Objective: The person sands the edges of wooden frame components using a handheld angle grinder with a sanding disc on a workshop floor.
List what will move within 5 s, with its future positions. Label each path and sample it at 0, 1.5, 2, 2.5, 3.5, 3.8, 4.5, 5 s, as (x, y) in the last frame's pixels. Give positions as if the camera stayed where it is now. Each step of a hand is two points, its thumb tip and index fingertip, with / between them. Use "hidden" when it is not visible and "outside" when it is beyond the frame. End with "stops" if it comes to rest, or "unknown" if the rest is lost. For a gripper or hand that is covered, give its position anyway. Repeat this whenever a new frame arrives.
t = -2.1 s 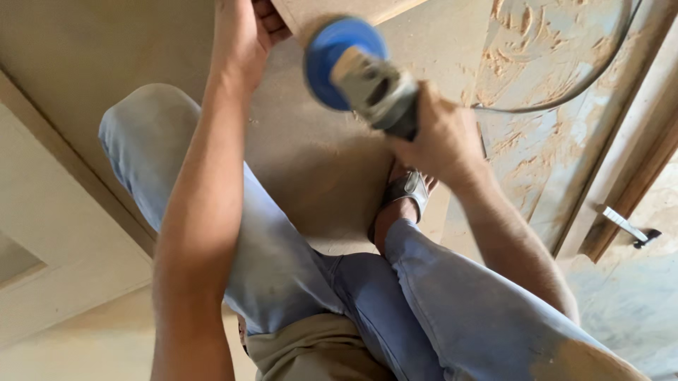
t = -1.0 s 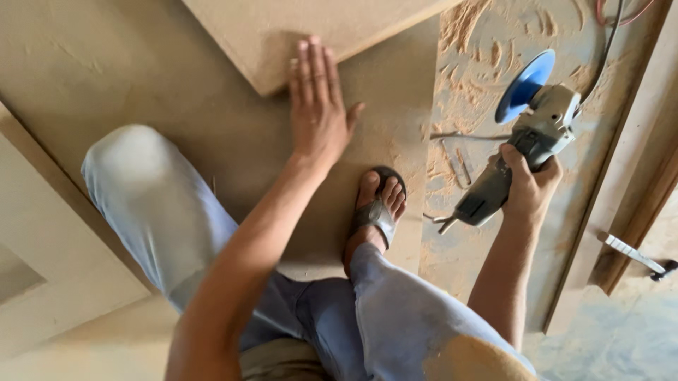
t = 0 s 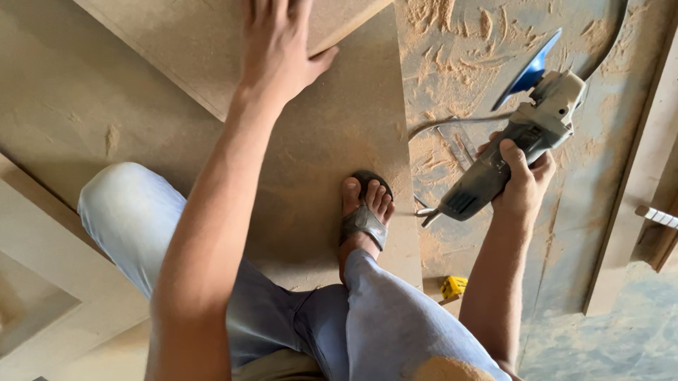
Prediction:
angle grinder with blue sanding disc: (525, 135) (510, 129) (515, 126) (508, 119) (355, 138) (354, 139) (369, 124) (376, 126)
wooden MDF frame with rounded edges: (217, 37) (244, 31) (220, 17) outside (245, 1) (245, 7) (217, 4) outside
left hand: (329, 51)/outside (313, 134)/(268, 103) (331, 48)/outside (325, 41)/outside (328, 60)/outside (320, 65)/outside (296, 28)/outside (276, 30)/outside
right hand: (506, 143)/(513, 130) (493, 135)/(501, 123) (498, 134)/(507, 119) (482, 145)/(506, 118) (363, 168)/(374, 127) (355, 172)/(373, 126) outside (366, 171)/(396, 113)

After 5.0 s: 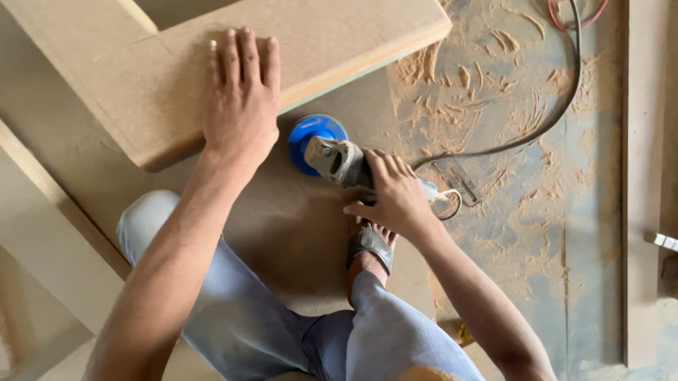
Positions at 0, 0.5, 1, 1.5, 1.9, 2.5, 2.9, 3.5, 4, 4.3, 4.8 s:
angle grinder with blue sanding disc: (353, 165) (434, 147) (481, 133) (396, 120) (361, 126) (514, 68) (360, 132) (524, 60) (384, 122) (526, 69) (386, 119)
wooden MDF frame with rounded edges: (196, 74) (185, 78) (179, 81) (186, 73) (178, 77) (172, 77) (176, 77) (181, 80) (182, 73) stops
left hand: (254, 92)/(268, 37) (248, 95)/(253, 39) (248, 93)/(253, 39) (251, 116)/(255, 39) (251, 119)/(250, 40) (258, 115)/(249, 35) (250, 105)/(248, 34) (263, 112)/(254, 38) (265, 116)/(256, 33) (264, 111)/(253, 33) (266, 110)/(252, 32)
right hand: (350, 206)/(372, 151) (424, 177)/(423, 149) (487, 134)/(470, 128) (393, 157)/(421, 123) (373, 161)/(395, 120) (486, 93)/(517, 61) (375, 168)/(394, 123) (492, 89)/(526, 56) (393, 155)/(416, 118) (491, 88)/(525, 63) (396, 150)/(425, 111)

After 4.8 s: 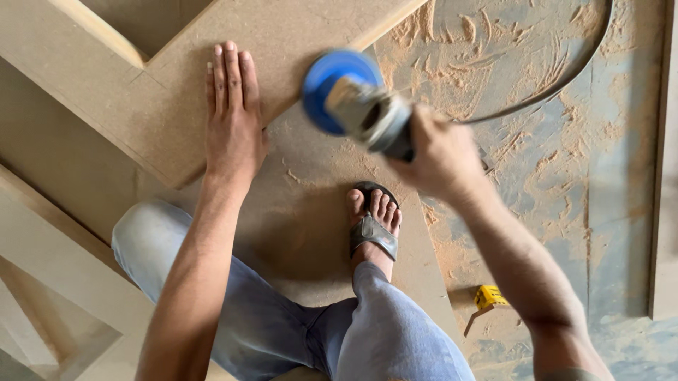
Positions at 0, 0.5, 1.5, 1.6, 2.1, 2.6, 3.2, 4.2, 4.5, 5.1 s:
angle grinder with blue sanding disc: (375, 119) (456, 66) (511, 77) (495, 74) (388, 75) (506, 33) (408, 63) (467, 39) (372, 74) (507, 49)
wooden MDF frame with rounded edges: (180, 95) (181, 98) (181, 32) (180, 28) (182, 28) (191, 15) (177, 19) (192, 8) (192, 5) (224, 2)
left hand: (264, 124)/(240, 53) (261, 122)/(240, 53) (253, 82)/(243, 10) (251, 74)/(242, 4) (255, 83)/(243, 11) (261, 80)/(249, 5) (249, 74)/(241, 10) (241, 78)/(237, 15) (238, 77)/(238, 14) (249, 75)/(255, 13)
right hand: (391, 148)/(415, 106) (443, 108)/(470, 70) (509, 84)/(499, 71) (480, 85)/(480, 69) (389, 117)/(414, 71) (487, 47)/(505, 26) (394, 100)/(419, 50) (443, 74)/(465, 38) (376, 111)/(399, 64) (484, 59)/(509, 35)

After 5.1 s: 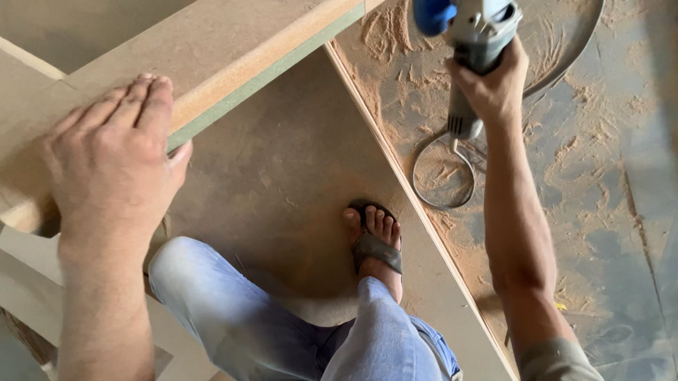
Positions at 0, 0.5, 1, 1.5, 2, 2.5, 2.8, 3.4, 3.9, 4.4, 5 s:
angle grinder with blue sanding disc: (477, 44) (348, 118) (445, 60) (376, 117) (516, 32) (450, 84) (359, 147) (469, 33) (358, 134) outside (355, 136)
wooden MDF frame with rounded edges: (132, 79) (133, 133) (169, 131) (172, 127) (169, 133) (171, 150) (174, 151) (176, 155) (175, 155) (172, 160) (186, 143)
left hand: (182, 137)/(163, 82) (212, 173)/(175, 121) (230, 173)/(205, 126) (234, 174)/(209, 134) (235, 177)/(209, 142) (243, 180)/(214, 149) (225, 172)/(214, 149) (243, 184)/(216, 154) (247, 179)/(223, 165) (242, 180)/(216, 156) (258, 182)/(204, 149)
right hand: (453, 59)/(476, 29) (353, 156)/(366, 108) (428, 93)/(448, 56) (380, 151)/(395, 106) (488, 47)/(506, 22) (430, 101)/(437, 85) (368, 177)/(386, 136) (452, 63)/(467, 27) (371, 166)/(384, 120) (464, 11)/outside (370, 174)/(382, 122)

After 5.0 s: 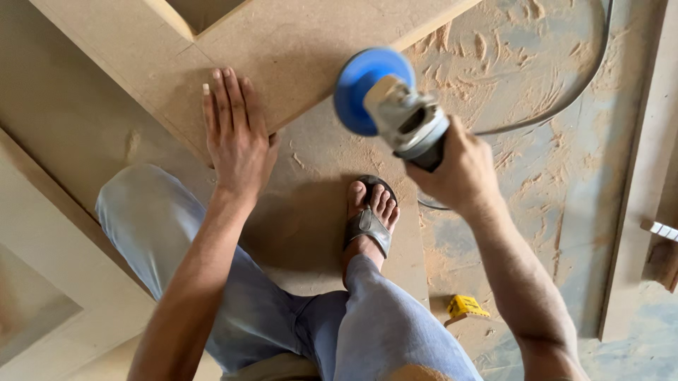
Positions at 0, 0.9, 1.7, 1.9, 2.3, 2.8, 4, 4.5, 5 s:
angle grinder with blue sanding disc: (409, 121) (575, 50) (587, 60) (494, 69) (539, 53) (554, 122) (485, 66) (512, 69) (538, 76)
wooden MDF frame with rounded edges: (222, 66) (223, 72) (224, 70) (221, 71) (219, 69) (219, 38) outside outside outside
left hand: (279, 134)/(245, 80) (274, 137)/(248, 82) (272, 137)/(259, 79) (270, 132)/(259, 75) (275, 134)/(259, 75) (263, 116)/(268, 55) (252, 74)/outside (258, 76)/outside (247, 89)/(264, 10)
right hand: (411, 160)/(440, 116) (551, 67)/(582, 30) (548, 79)/(590, 46) (487, 110)/(526, 75) (520, 84)/(561, 44) (555, 126)/(545, 110) (466, 107)/(499, 69) (484, 106)/(513, 69) (517, 86)/(543, 60)

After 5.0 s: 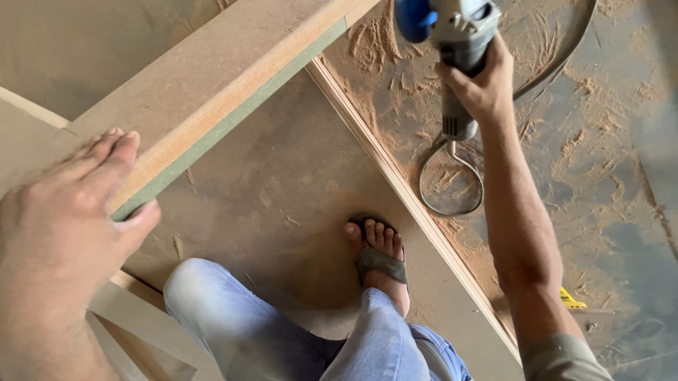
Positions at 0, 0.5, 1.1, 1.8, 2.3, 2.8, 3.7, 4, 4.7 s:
angle grinder with blue sanding disc: (462, 44) (351, 117) (429, 55) (524, 60) (511, 167) (511, 164) (478, 162) (445, 174) (392, 177)
wooden MDF frame with rounded edges: (132, 116) (127, 131) (144, 139) (181, 170) (230, 183) (241, 187) (248, 165) (231, 195) (243, 183)
left hand: (148, 199)/(128, 138) (164, 204)/(144, 147) (197, 204)/(169, 155) (235, 219)/(215, 193) (330, 148)/(297, 113) (404, 50)/(357, 24) (295, 185)/(217, 162) (299, 183)/(242, 177) (303, 264)/(268, 242)
right hand: (444, 65)/(462, 26) (371, 146)/(376, 99) (415, 101)/(442, 49) (497, 80)/(516, 51) (491, 179)/(499, 159) (494, 178)/(499, 163) (465, 177)/(471, 160) (442, 186)/(442, 167) (385, 209)/(398, 172)

